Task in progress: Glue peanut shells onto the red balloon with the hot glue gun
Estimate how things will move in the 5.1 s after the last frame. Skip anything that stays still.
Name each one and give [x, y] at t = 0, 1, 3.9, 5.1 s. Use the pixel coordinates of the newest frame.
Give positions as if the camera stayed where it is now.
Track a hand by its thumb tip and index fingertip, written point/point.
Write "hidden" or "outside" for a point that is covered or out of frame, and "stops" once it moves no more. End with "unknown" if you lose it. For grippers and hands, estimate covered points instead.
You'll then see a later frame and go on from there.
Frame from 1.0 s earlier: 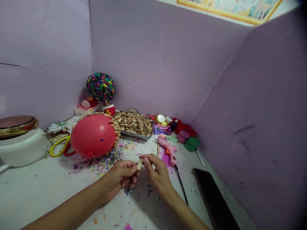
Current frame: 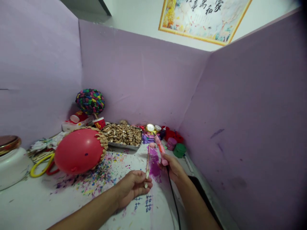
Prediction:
pink hot glue gun: [161, 149] [143, 162] hidden [142, 168]
peanut shell: [147, 174] [130, 188] [119, 168] [119, 167]
left hand: [148, 175]/[147, 179] [129, 183]/[129, 194] [118, 169]/[118, 172] [119, 171]/[117, 173]
right hand: [159, 153]/[158, 156] [130, 178]/[135, 178] unknown

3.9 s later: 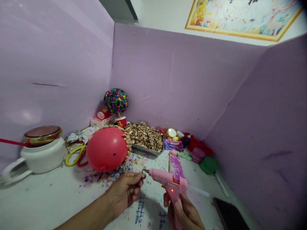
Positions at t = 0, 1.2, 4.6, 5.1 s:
peanut shell: [143, 174] [144, 173] [141, 167] [141, 167]
left hand: [143, 174]/[143, 178] [145, 177]/[141, 179] [143, 166]/[138, 170] [143, 167]/[137, 170]

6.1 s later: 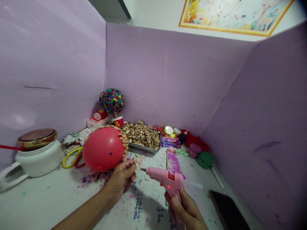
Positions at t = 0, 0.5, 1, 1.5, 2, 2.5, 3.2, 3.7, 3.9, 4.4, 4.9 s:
pink hot glue gun: [168, 180] [167, 181] [185, 170] [172, 182] [171, 182] [171, 183] [188, 169] [181, 171] stops
red balloon with peanut shells: [104, 149] [104, 149] [104, 149] [104, 149] [104, 149] [104, 149] [104, 149] [104, 149] [104, 149] [104, 148] [103, 155]
peanut shell: [137, 165] [137, 165] [138, 168] [141, 172] [141, 173] [141, 173] [140, 172] [139, 174] [121, 156] [83, 121] [88, 130]
left hand: [139, 164]/[135, 168] [138, 164]/[133, 167] [139, 168]/[135, 172] [141, 171]/[138, 177] [142, 172]/[137, 179] [142, 172]/[138, 178] [141, 172]/[138, 177] [138, 172]/[138, 179] [118, 155]/[120, 160] [82, 123]/[82, 122] [87, 132]/[87, 132]
right hand: [172, 194]/[162, 185] [171, 196]/[162, 191] [179, 182]/[179, 182] [174, 194]/[166, 201] [174, 196]/[166, 202] [173, 196]/[167, 204] [180, 182]/[182, 181] [181, 174]/[186, 176] [165, 164]/[167, 162] [124, 130]/[125, 138] [120, 142]/[122, 143]

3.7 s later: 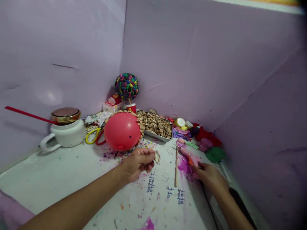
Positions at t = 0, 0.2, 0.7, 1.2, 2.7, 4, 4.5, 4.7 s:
red balloon with peanut shells: [123, 131] [123, 131] [123, 131] [124, 137] [135, 155] [137, 153] [138, 153] [141, 153]
peanut shell: [157, 157] [146, 139] [104, 103] [110, 112] hidden [139, 150] [141, 149] hidden
left hand: [157, 155]/[155, 160] [144, 137]/[144, 142] [103, 105]/[104, 104] [109, 114]/[109, 114] [128, 155]/[128, 157] [134, 150]/[138, 153] [135, 149]/[137, 154] [135, 145]/[140, 146]
right hand: [191, 163]/[195, 165] [178, 151]/[180, 151] [142, 116]/[140, 124] [139, 127]/[139, 128] [133, 161]/[152, 135] [138, 155]/[155, 135] [139, 155]/[156, 135] [144, 152]/[158, 135]

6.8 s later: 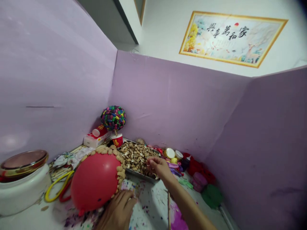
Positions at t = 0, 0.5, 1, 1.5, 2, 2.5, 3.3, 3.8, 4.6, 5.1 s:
left hand: [127, 208]/[138, 203] [124, 201]/[136, 200] [124, 201]/[135, 200] [124, 200]/[135, 201] [125, 203]/[133, 209] [126, 203]/[134, 209] [127, 204]/[134, 210] [126, 204]/[135, 210] [127, 205]/[135, 212] [126, 202]/[131, 210]
right hand: [147, 158]/[145, 161] [140, 147]/[140, 144] [142, 159]/[139, 155] [154, 144]/[153, 143] [152, 164]/[152, 157] [141, 153]/[141, 150] [149, 162]/[150, 161] [150, 158]/[150, 155] [151, 157]/[152, 155] [140, 150]/[141, 147]

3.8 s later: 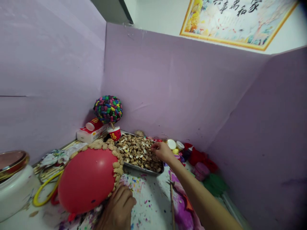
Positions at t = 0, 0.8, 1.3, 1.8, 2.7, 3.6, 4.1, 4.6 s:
pink hot glue gun: [186, 197] [186, 197] [186, 197] [186, 197] [186, 197] [186, 197] [187, 194] [197, 189]
peanut shell: hidden hidden hidden [147, 137] [152, 223] [149, 229] outside outside
left hand: [127, 202]/[136, 208] [128, 204]/[137, 210] [126, 198]/[133, 207] [126, 196]/[132, 205] outside/[154, 226] outside outside outside
right hand: [150, 150]/[151, 147] [152, 150]/[152, 147] [139, 143]/[140, 140] [145, 136]/[146, 135] [150, 226]/outside [168, 207]/[162, 203] [204, 212]/[204, 203] [198, 212]/[199, 212]

